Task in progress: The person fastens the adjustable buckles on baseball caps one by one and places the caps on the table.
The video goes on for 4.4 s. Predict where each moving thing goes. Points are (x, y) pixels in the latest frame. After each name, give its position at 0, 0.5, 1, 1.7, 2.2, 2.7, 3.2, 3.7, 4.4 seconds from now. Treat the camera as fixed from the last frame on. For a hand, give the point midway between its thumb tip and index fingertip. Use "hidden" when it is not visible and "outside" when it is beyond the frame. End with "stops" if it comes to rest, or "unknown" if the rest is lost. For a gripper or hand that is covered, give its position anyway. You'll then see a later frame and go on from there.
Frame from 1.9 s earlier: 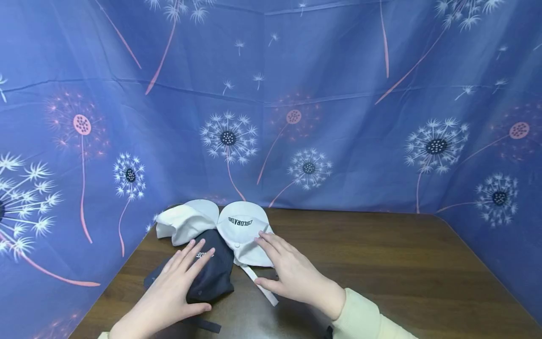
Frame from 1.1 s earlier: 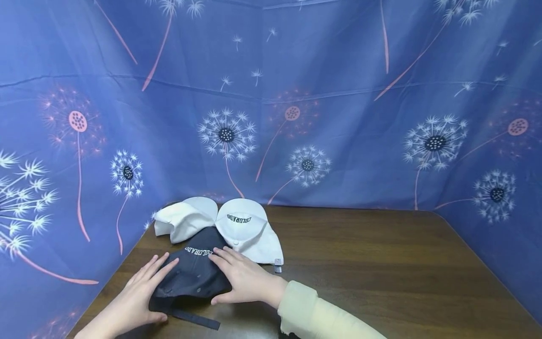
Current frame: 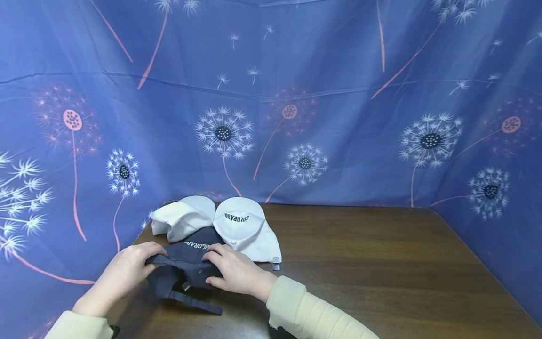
black baseball cap: (187, 261) (188, 252) (190, 234) (219, 217) (253, 216) (281, 227) (298, 234) (300, 236) (302, 235)
left hand: (164, 263) (168, 237) (178, 212) (203, 197) (235, 196) (262, 206) (269, 220) (278, 243) (277, 242)
right hand: (207, 272) (212, 254) (220, 230) (251, 200) (284, 195) (312, 206) (330, 220) stops

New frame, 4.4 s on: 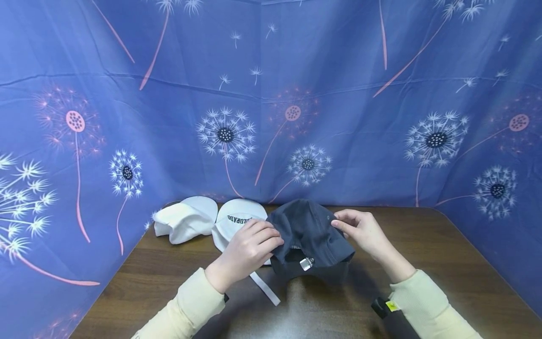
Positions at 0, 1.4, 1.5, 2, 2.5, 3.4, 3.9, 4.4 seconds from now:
left hand: (281, 243) (279, 230) (280, 230) (281, 232) (281, 232) (279, 231) (295, 242) (312, 213)
right hand: (338, 223) (333, 256) (328, 261) (324, 258) (330, 248) (336, 219) (340, 209) (335, 207)

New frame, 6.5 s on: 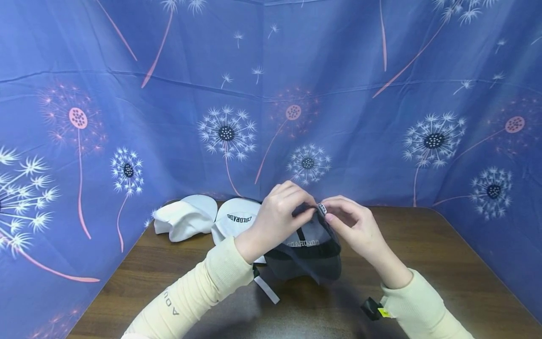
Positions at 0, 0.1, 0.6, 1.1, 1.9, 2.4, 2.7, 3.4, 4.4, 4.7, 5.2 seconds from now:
left hand: (319, 206) (320, 206) (321, 208) (323, 210) (324, 213) (322, 220) (313, 222) (292, 252) (302, 273) stops

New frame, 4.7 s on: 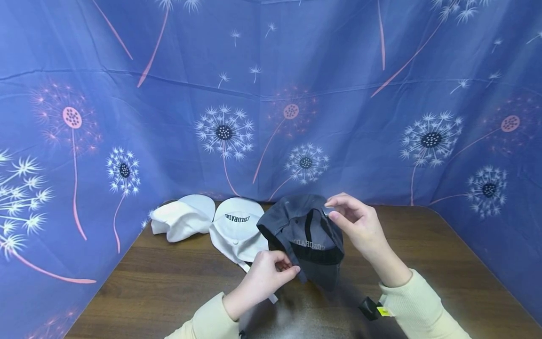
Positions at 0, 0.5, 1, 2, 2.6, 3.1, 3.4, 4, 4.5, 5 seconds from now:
left hand: (301, 273) (300, 276) (301, 270) (295, 215) (296, 202) (298, 202) (298, 205) (301, 204) (308, 208) (310, 211)
right hand: (334, 212) (333, 211) (334, 211) (330, 210) (329, 210) (327, 209) (326, 210) (325, 210) stops

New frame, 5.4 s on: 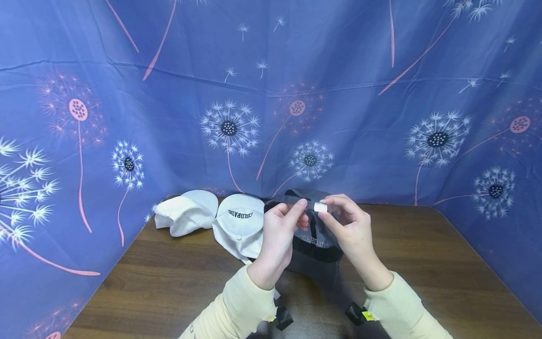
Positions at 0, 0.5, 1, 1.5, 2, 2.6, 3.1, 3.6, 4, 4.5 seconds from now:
left hand: (311, 207) (313, 211) (316, 212) (322, 220) (316, 212) (312, 205) (317, 207) stops

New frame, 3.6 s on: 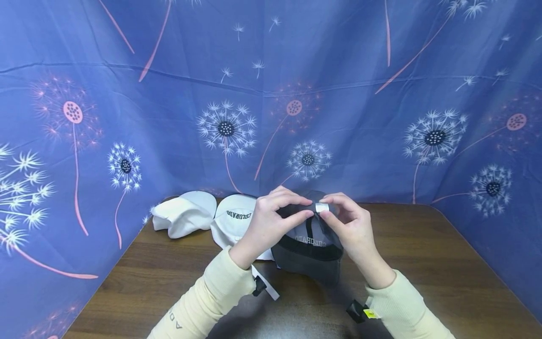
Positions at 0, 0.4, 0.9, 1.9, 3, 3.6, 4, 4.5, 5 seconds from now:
right hand: (326, 208) (324, 209) (334, 207) (331, 213) (345, 210) (350, 212) (339, 228) (309, 236) (313, 224)

